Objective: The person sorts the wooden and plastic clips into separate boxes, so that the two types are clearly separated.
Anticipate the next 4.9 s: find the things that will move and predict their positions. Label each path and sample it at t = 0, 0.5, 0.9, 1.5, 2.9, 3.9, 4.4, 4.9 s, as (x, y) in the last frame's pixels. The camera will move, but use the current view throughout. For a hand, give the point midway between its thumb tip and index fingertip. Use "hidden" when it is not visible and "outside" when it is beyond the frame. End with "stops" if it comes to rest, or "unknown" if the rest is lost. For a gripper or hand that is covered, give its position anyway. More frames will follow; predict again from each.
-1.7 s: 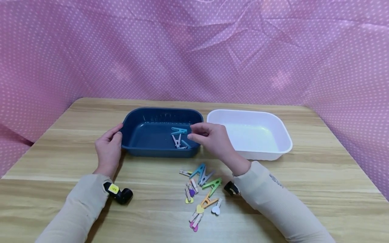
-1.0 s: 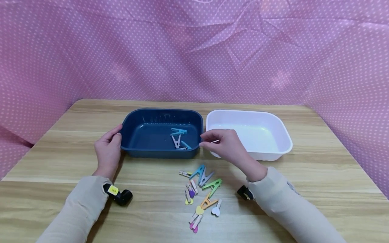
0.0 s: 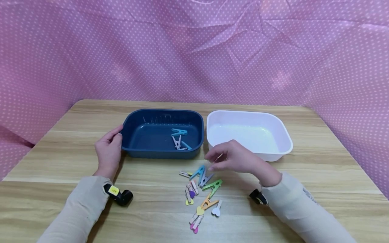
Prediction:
green plastic clip: (215, 186) (215, 186) (214, 187) (213, 188) (209, 178) (205, 166) (202, 152) (201, 138)
right hand: (204, 166) (208, 183) (210, 187) (210, 189) (210, 178) (205, 167) (202, 155) (200, 141)

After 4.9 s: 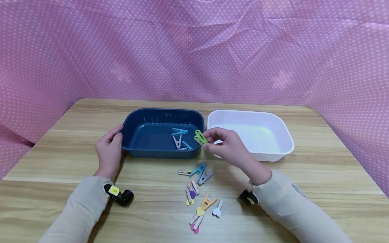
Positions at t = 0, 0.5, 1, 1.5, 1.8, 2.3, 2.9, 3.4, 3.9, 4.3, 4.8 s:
green plastic clip: (201, 138) (193, 128) (186, 122) (190, 137) stops
right hand: (201, 141) (192, 133) (187, 127) (192, 127) (196, 129) (199, 140) (196, 155) (196, 164) (200, 167) (202, 171) (201, 172)

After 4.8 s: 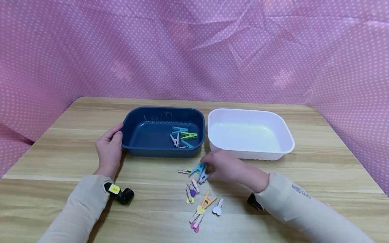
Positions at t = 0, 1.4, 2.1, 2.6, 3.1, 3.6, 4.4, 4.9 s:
gray-blue plastic clip: (204, 177) (199, 175) (199, 169) (196, 162) (193, 149) (191, 138) (177, 146) (177, 146)
right hand: (201, 171) (201, 173) (199, 169) (198, 162) (197, 151) (193, 141) (187, 128) (189, 131)

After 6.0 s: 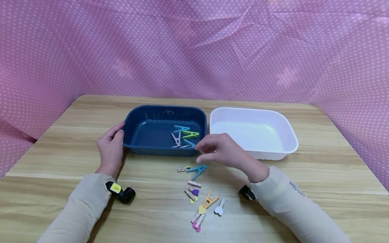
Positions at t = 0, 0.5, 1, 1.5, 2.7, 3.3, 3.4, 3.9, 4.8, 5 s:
large turquoise plastic clip: (199, 170) (199, 170) (199, 170) (197, 170) (197, 169) (196, 163) (195, 162) (195, 156) (192, 138) (191, 131)
right hand: (192, 155) (192, 164) (192, 169) (192, 171) (193, 170) (192, 164) (192, 162) (191, 157) (193, 139) (191, 134)

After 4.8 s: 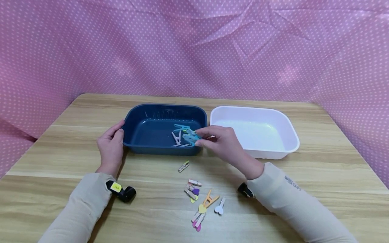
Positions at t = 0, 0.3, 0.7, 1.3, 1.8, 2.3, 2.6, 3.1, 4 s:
large turquoise plastic clip: (193, 138) (191, 130) (183, 130) (185, 139) stops
left hand: (120, 123) (120, 123) (120, 123) (120, 123) (118, 121) (118, 118) (133, 122) (169, 149) (182, 167)
right hand: (193, 139) (191, 133) (186, 127) (195, 126) (225, 116) (266, 111) (280, 110) (289, 115) (285, 121)

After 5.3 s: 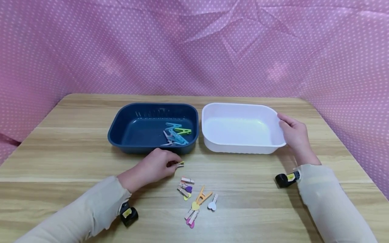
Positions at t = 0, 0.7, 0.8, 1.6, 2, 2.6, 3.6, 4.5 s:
small wooden clip with yellow decoration: (180, 164) (185, 162) (187, 160) (192, 147) (199, 140) (208, 129) (212, 137) (212, 137)
left hand: (178, 164) (184, 163) (185, 161) (190, 149) (196, 142) (205, 130) (213, 116) (203, 132)

